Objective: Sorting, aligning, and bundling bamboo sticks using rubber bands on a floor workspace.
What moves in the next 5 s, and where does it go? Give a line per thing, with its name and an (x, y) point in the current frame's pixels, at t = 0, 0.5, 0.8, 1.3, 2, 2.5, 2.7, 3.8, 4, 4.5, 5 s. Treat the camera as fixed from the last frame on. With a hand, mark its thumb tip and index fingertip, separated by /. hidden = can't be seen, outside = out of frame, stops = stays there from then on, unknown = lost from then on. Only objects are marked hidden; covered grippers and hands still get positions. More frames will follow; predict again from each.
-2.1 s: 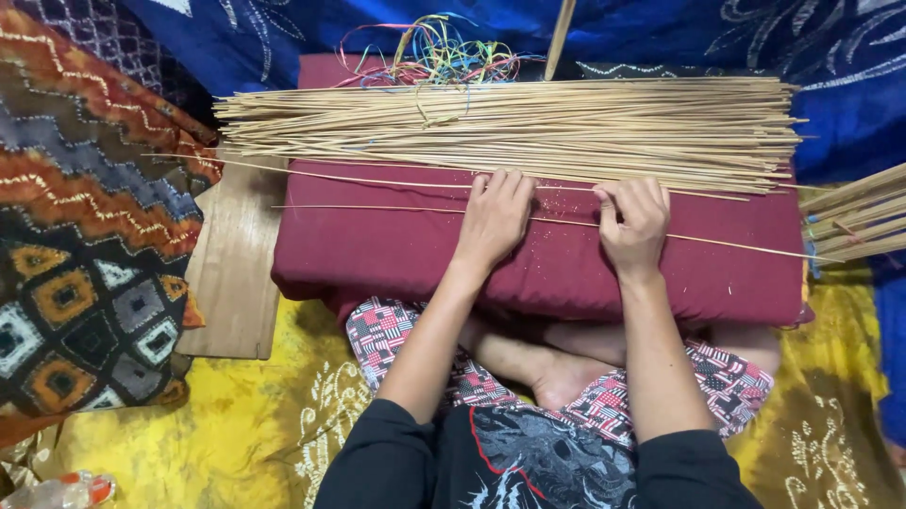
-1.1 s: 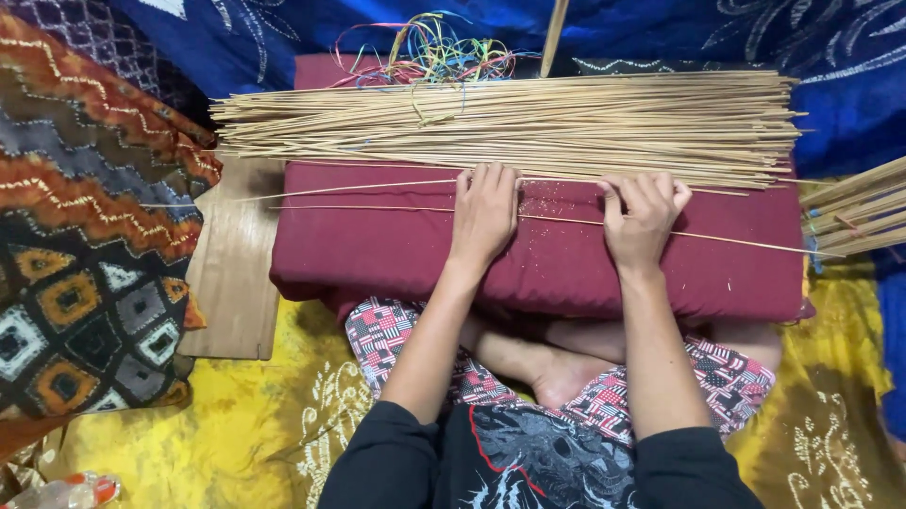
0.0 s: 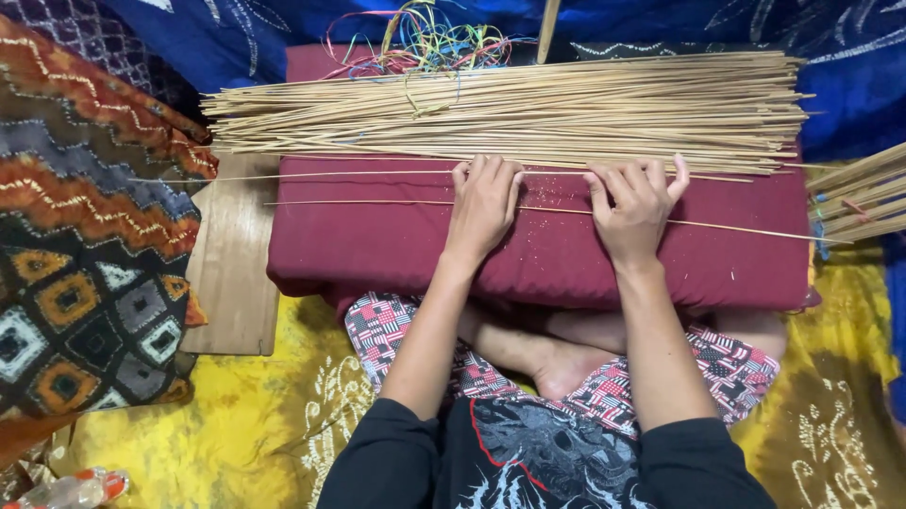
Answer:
thin bamboo stick: (481, 171) (481, 172) (480, 173) (480, 170) (463, 169) (442, 169) (462, 170) (487, 170) (494, 170) (502, 169) (505, 174)
right hand: (582, 170)/(588, 168) (578, 176)/(586, 179) (578, 175)/(585, 176) (585, 175)/(590, 174) (592, 171)/(599, 174) (576, 177)/(584, 179) (592, 169)/(604, 175) (585, 175)/(593, 178) (588, 172)/(599, 179) (595, 171)/(606, 179) (586, 177)/(593, 180)

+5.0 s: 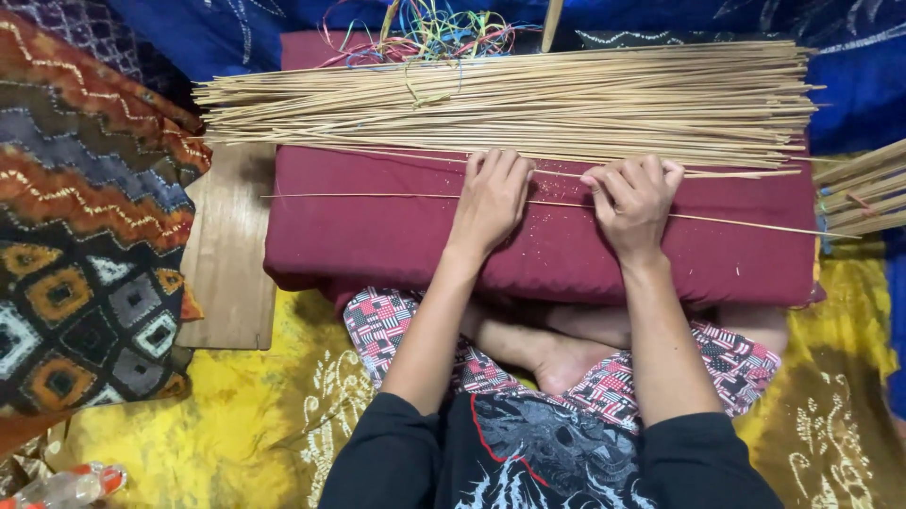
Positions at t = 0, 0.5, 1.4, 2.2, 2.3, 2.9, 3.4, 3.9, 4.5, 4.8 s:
thin bamboo stick: (503, 167) (505, 161) (498, 166) (503, 169) (507, 168) (519, 169) (527, 169) (524, 173) (516, 171) (524, 168)
left hand: (526, 169)/(526, 168) (514, 166)/(514, 165) (485, 170)/(486, 168) (482, 169)/(483, 167) (480, 168)/(481, 166) (482, 169)/(482, 170) (484, 166)/(483, 168) (495, 172)/(492, 170) (491, 168)/(492, 165) (486, 167)/(489, 165)

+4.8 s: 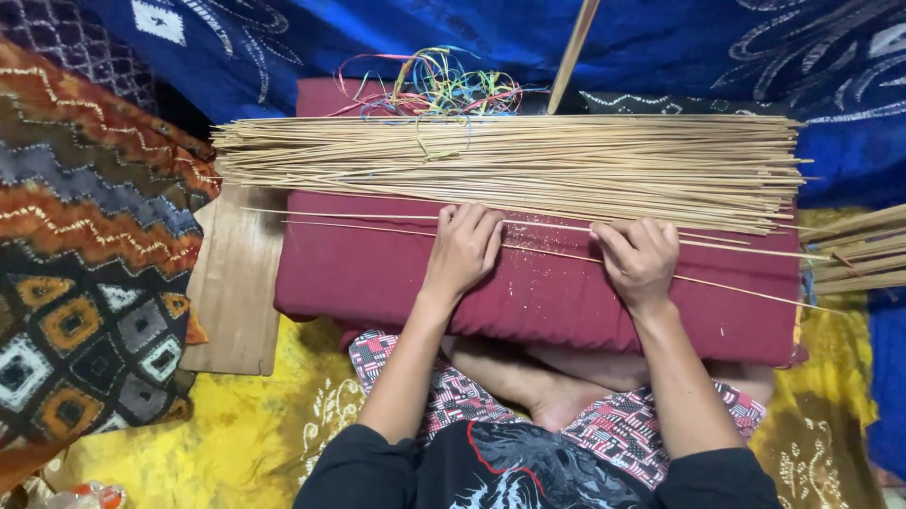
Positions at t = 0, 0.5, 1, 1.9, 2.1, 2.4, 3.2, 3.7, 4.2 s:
thin bamboo stick: (538, 225) (535, 223) (544, 219) (542, 225) (546, 226) (551, 226) (545, 231) (572, 230) (583, 231)

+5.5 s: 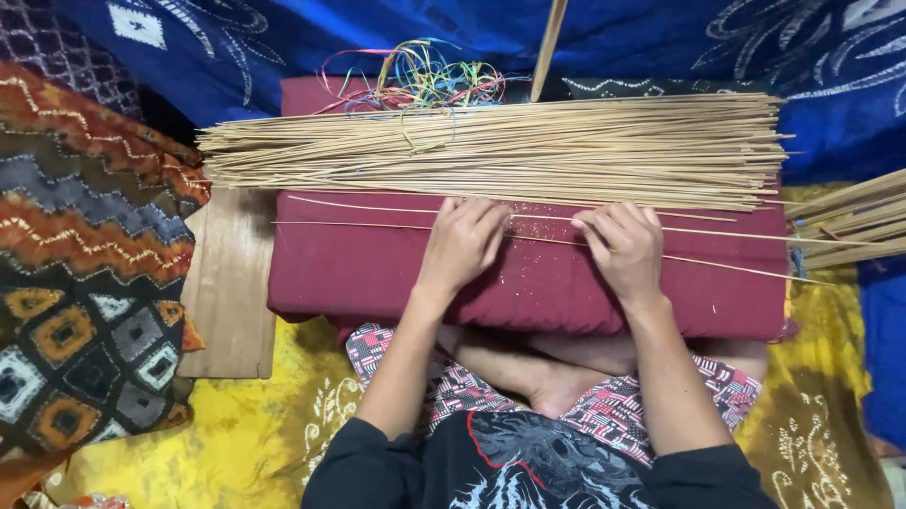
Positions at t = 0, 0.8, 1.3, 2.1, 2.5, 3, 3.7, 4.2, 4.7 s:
thin bamboo stick: (589, 221) (599, 229) (597, 226) (606, 209) (618, 204) (618, 202) (617, 206) (629, 212) (629, 215)
left hand: (504, 218)/(509, 213) (496, 220)/(502, 213) (488, 223)/(494, 216) (481, 200)/(483, 188) (459, 192)/(465, 188) (444, 191)/(445, 188) (457, 201)/(460, 198) (456, 207)/(464, 201) (454, 209)/(463, 204)
right hand: (577, 222)/(580, 220) (592, 228)/(592, 226) (594, 226)/(593, 227) (586, 208)/(586, 206) (592, 203)/(589, 201) (595, 196)/(595, 196) (581, 202)/(581, 205) (581, 204)/(584, 206) (583, 204)/(587, 209)

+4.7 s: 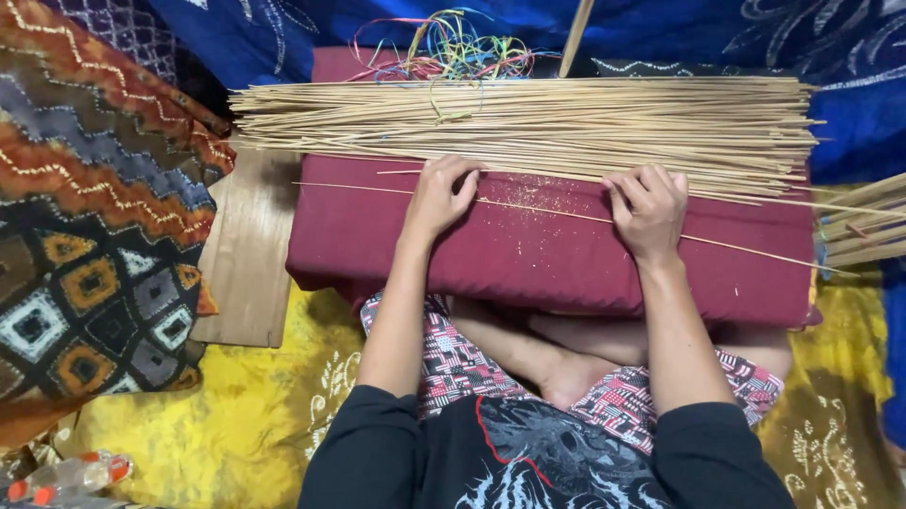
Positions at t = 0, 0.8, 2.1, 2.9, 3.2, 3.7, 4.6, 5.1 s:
left hand: (477, 176)/(486, 172) (472, 174)/(481, 171) (475, 169)/(483, 162) (481, 166)/(484, 165) (483, 172)/(490, 167) (470, 157)/(478, 155) (486, 178)/(488, 167) (488, 178)/(490, 167)
right hand: (605, 178)/(609, 183) (607, 177)/(609, 181) (609, 172)/(611, 173) (609, 179)/(610, 182) (606, 180)/(608, 182) (618, 189)/(611, 191) (628, 194)/(630, 189) (644, 198)/(639, 191)

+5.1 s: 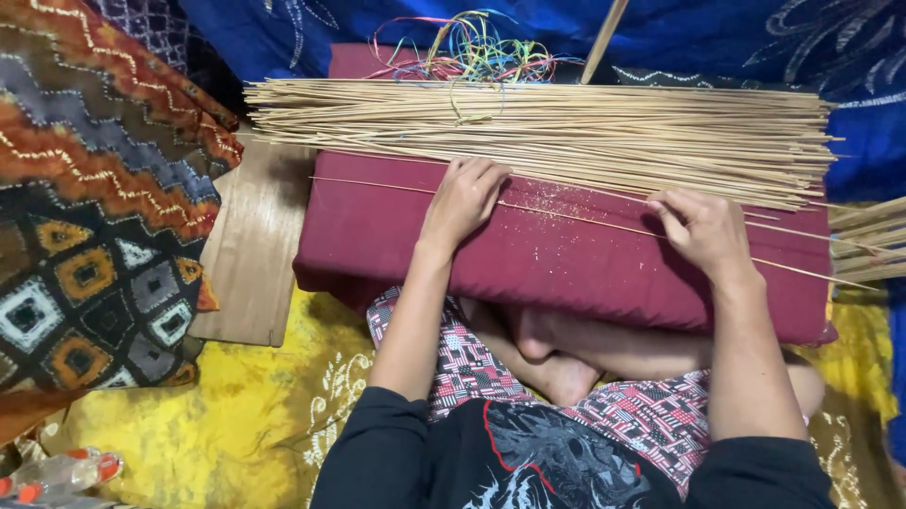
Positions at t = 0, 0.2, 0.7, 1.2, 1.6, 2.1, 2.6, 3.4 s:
thin bamboo stick: (671, 206) (668, 212) (672, 206) (673, 212) (673, 207) (672, 210) (655, 214) (562, 209)
left hand: (504, 181)/(506, 170) (503, 181)/(507, 168) (499, 180)/(506, 169) (497, 187)/(507, 173) (497, 187)/(508, 174) (493, 175)/(498, 158) (494, 179)/(505, 178) (442, 195)/(442, 189)
right hand: (659, 207)/(654, 200) (653, 206)/(644, 200) (676, 210)/(669, 202) (681, 218)/(671, 208) (681, 214)/(671, 205) (664, 211)/(660, 205) (620, 210)/(616, 199) (686, 238)/(698, 238)

